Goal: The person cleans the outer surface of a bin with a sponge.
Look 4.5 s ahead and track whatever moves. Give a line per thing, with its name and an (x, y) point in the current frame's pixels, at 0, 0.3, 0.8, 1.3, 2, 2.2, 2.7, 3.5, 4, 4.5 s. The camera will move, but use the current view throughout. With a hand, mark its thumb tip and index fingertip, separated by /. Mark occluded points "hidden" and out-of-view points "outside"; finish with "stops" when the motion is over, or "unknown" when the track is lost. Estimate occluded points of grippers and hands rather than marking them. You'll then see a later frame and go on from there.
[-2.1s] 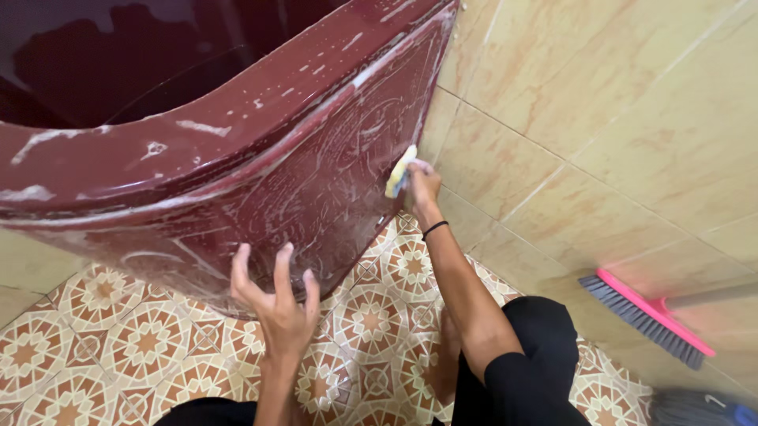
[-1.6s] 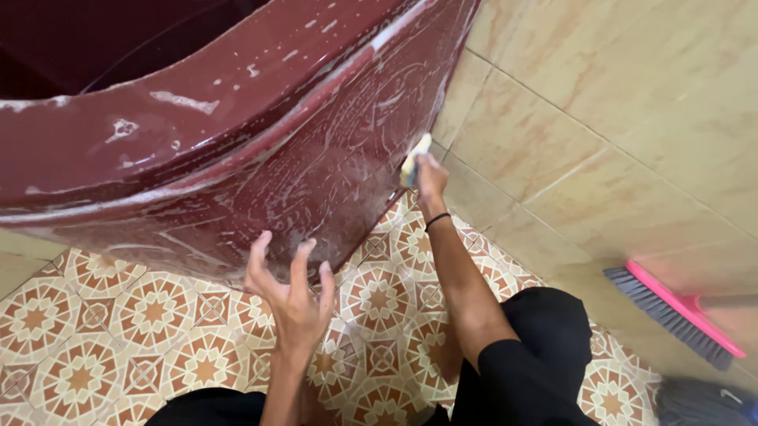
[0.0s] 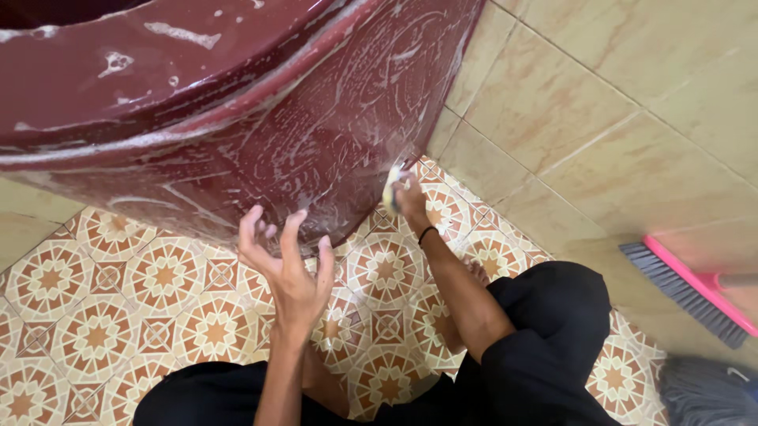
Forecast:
yellow and blue sponge: (393, 188) (403, 154) (423, 109) (414, 142) (312, 166) (384, 133) (373, 167) (354, 192) (293, 213) (154, 170)
left hand: (324, 235)/(302, 212) (320, 237)/(297, 212) (314, 240)/(289, 214) (320, 241)/(297, 216) (269, 246)/(229, 249) (268, 248)/(220, 250) (271, 244)/(227, 249) (275, 251)/(253, 239) (295, 248)/(274, 224) (174, 220)/(122, 195)
right hand: (396, 180)/(402, 174) (402, 158)/(415, 147) (427, 115)/(437, 99) (416, 147)/(424, 138) (310, 187)/(320, 170) (381, 144)/(400, 125) (373, 168)/(386, 159) (355, 194)/(367, 180) (307, 223)/(314, 210) (193, 197)/(200, 186)

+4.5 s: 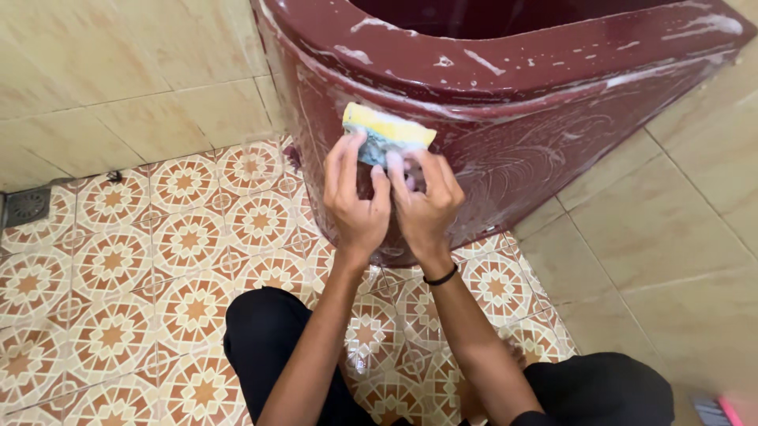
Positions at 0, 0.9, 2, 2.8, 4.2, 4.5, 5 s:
yellow and blue sponge: (386, 133) (440, 177) (582, 116) (646, 99) (663, 102) (683, 83) (682, 84)
left hand: (374, 172)/(360, 139) (454, 229)/(440, 196) (584, 222)/(579, 165) (639, 198)/(642, 138) (651, 216)/(658, 156) (626, 233)/(636, 173) (492, 237)/(497, 187)
right hand: (396, 162)/(407, 156) (452, 188)/(459, 179) (544, 147)/(600, 121) (599, 133)/(661, 107) (658, 100)/(677, 93) (677, 83)/(720, 74) (670, 87)/(714, 65)

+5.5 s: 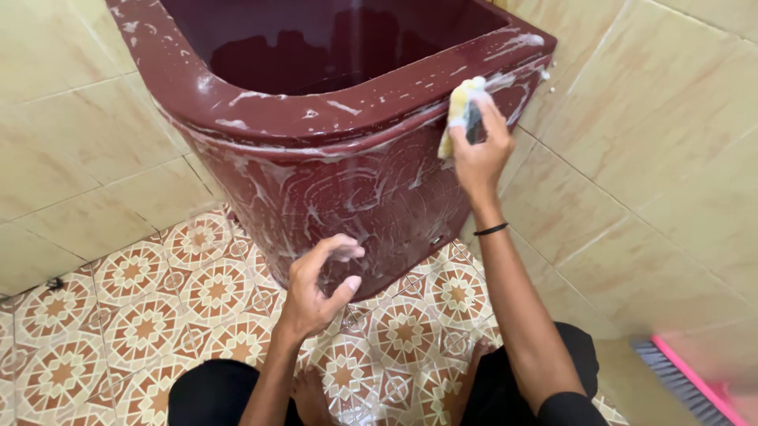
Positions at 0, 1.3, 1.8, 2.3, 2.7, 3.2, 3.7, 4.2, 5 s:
yellow and blue sponge: (464, 115) (253, 220) (304, 202) (347, 183) (373, 213) (390, 216) (426, 185) (412, 161) (433, 168)
left hand: (354, 279)/(350, 243) (204, 283)/(230, 258) (218, 273)/(242, 253) (280, 254)/(287, 240) (302, 250)/(306, 238) (307, 249)/(306, 237) (315, 249)/(312, 239) (338, 250)/(334, 242) (443, 214)/(432, 187)
right hand: (458, 121)/(476, 95) (270, 233)/(254, 222) (316, 219)/(306, 214) (359, 200)/(351, 194) (370, 225)/(372, 215) (383, 225)/(391, 214) (420, 200)/(433, 187) (423, 153)/(435, 150) (446, 170)/(447, 168)

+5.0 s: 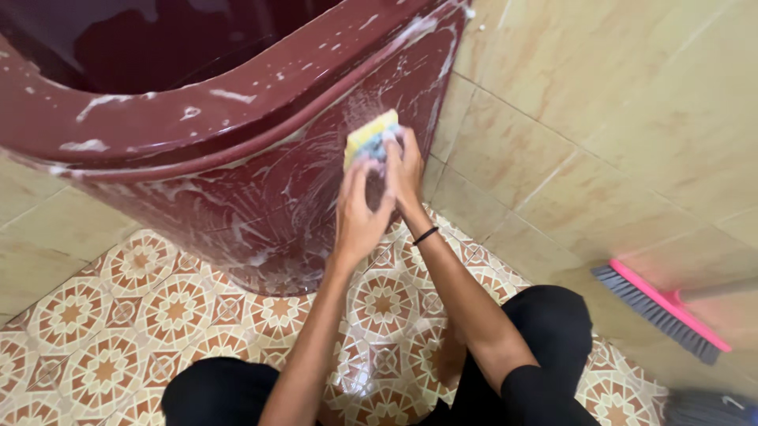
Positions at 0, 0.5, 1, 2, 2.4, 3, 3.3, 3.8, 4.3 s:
yellow and blue sponge: (372, 138) (395, 98) (398, 90) (423, 52) (441, 60) (415, 153) (418, 168) (411, 135) (396, 178)
left hand: (391, 188)/(374, 161) (415, 150)/(390, 117) (420, 140)/(390, 108) (442, 111)/(415, 73) (457, 112)/(432, 75) (424, 179)/(418, 173) (412, 206)/(411, 201) (385, 257)/(387, 243) (373, 283)/(374, 271)
right hand: (387, 137)/(388, 134) (404, 109)/(412, 91) (405, 101)/(415, 88) (431, 65)/(433, 52) (441, 80)/(430, 85) (416, 158)/(411, 156) (418, 172)/(412, 174) (410, 142)/(419, 127) (396, 182)/(401, 173)

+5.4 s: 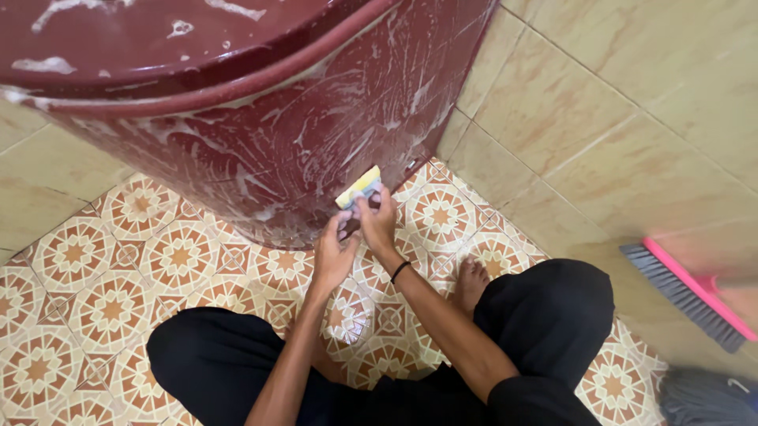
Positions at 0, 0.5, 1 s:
yellow and blue sponge: (359, 191) (294, 197) (312, 226)
left hand: (356, 234)/(350, 211) (292, 238)/(277, 225) (313, 248)/(299, 232)
right hand: (360, 196)/(368, 185) (307, 221)/(311, 196) (322, 234)/(324, 223)

